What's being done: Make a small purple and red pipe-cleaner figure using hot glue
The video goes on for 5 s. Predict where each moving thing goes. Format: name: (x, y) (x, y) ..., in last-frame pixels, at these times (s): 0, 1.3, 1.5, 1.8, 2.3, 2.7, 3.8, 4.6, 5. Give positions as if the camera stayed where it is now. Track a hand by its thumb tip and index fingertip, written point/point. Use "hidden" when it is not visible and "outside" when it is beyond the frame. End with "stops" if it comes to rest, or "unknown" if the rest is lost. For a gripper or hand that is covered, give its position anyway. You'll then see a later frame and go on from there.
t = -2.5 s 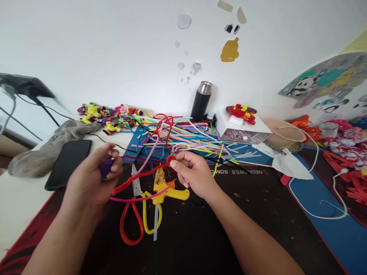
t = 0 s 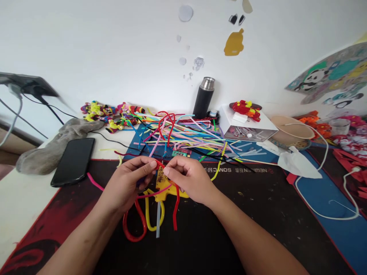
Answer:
red pipe cleaner: (161, 165) (159, 162) (160, 163) (162, 163) (165, 160) (167, 158) (164, 161) (160, 164) (161, 164)
purple pipe-cleaner piece: hidden (148, 181) (148, 177) (147, 173) (146, 166) (149, 164) (148, 165) (142, 168) (143, 168)
left hand: (161, 162)/(156, 167) (161, 160)/(155, 164) (162, 162)/(156, 165) (165, 166)/(159, 166) (152, 169)/(153, 151) (161, 170)/(149, 135) (160, 167)/(161, 151) (163, 164)/(157, 167) (161, 163)/(157, 166)
right hand: (162, 169)/(168, 175) (160, 169)/(163, 172) (160, 167)/(164, 169) (160, 168)/(164, 170) (164, 163)/(169, 167) (165, 161)/(170, 166) (163, 164)/(167, 168) (161, 167)/(165, 171) (161, 168)/(166, 173)

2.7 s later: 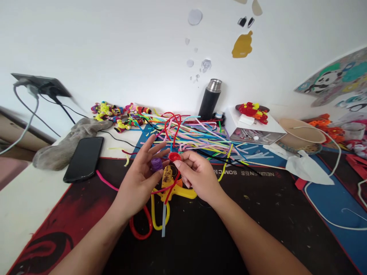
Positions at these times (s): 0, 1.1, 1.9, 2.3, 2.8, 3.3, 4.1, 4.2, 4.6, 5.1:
red pipe cleaner: (174, 158) (171, 161) (167, 164) (168, 164) (168, 166) (169, 167) (161, 157) (152, 154) (158, 152) (161, 150)
purple pipe-cleaner piece: (156, 163) (155, 164) (150, 168) (150, 167) (149, 169) (147, 169) (139, 167) stops
pink pipe cleaner: (111, 186) (111, 186) (111, 186) (111, 186) (111, 186) (111, 186) (111, 186) (111, 186) (111, 186) (139, 197)
left hand: (168, 170)/(156, 135) (167, 167)/(168, 152) (170, 164)/(163, 167) (168, 163)/(163, 166) (168, 165)/(163, 168) (167, 166)/(163, 166) (152, 153)/(147, 158) (151, 152)/(146, 157) (151, 150)/(148, 154) (147, 149)/(145, 154)
right hand: (172, 161)/(177, 166) (170, 164)/(174, 168) (168, 167)/(172, 171) (168, 168)/(172, 173) (170, 168)/(173, 173) (170, 171)/(174, 175) (175, 164)/(178, 171) (173, 166)/(176, 172) (173, 186)/(174, 180) (176, 186)/(174, 183)

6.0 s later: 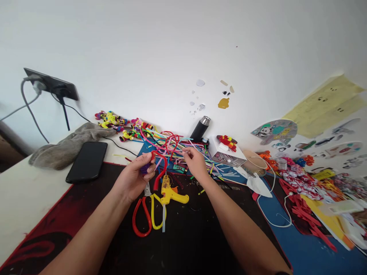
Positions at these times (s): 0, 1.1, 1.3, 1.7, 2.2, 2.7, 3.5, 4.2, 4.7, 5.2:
red pipe cleaner: (162, 158) (164, 155) (163, 151) (163, 148) (166, 155) (178, 165) (184, 168) (161, 153) (166, 156) (163, 153)
purple pipe-cleaner piece: (145, 168) (146, 169) (147, 169) (148, 171) (153, 173) (161, 178) (164, 181) (151, 170) (152, 171) (149, 171)
yellow hot glue gun: (169, 193) (173, 187) (183, 176) (184, 170) (192, 168) (197, 167) (196, 167) (188, 171) (179, 177) (174, 187)
left hand: (156, 154)/(151, 159) (153, 157)/(152, 158) (153, 158)/(152, 158) (154, 160)/(155, 160) (160, 163)/(158, 163) (171, 167)/(168, 169) (176, 170)/(174, 174) (158, 159)/(157, 161) stops
right hand: (182, 152)/(180, 152) (174, 197)/(170, 189) (180, 185)/(177, 187) (179, 172)/(175, 181) (189, 168)/(182, 178) (195, 166)/(185, 174) (195, 165)/(187, 177) (179, 175)/(180, 176) (178, 185)/(179, 180) (177, 192)/(175, 183)

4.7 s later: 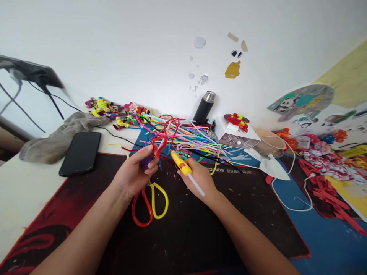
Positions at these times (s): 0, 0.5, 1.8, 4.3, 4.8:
red pipe cleaner: (161, 143) (157, 139) (169, 150) hidden hidden
yellow hot glue gun: (181, 164) (175, 175) (169, 190) stops
right hand: (180, 172)/(181, 167) (180, 180)/(177, 171) (180, 168)/(179, 169) (246, 134)/(244, 136) (244, 130)/(247, 129)

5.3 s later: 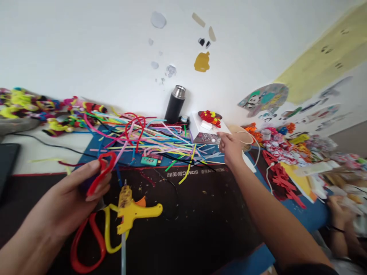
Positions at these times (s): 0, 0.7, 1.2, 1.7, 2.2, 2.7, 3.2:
red pipe cleaner: hidden (112, 147) (114, 146) (113, 151) (132, 159) (133, 163) (136, 162)
purple pipe-cleaner piece: hidden (89, 184) (87, 185) (89, 186) (100, 191) (102, 193) (102, 194)
yellow hot glue gun: (130, 212) (130, 211) (159, 175) (150, 171) (156, 177) stops
right hand: (218, 130)/(215, 134) (135, 226)/(137, 204) (149, 186)/(149, 189) (135, 178)/(136, 188) (143, 183)/(149, 201) (142, 185)/(142, 194) (142, 186)/(141, 195)

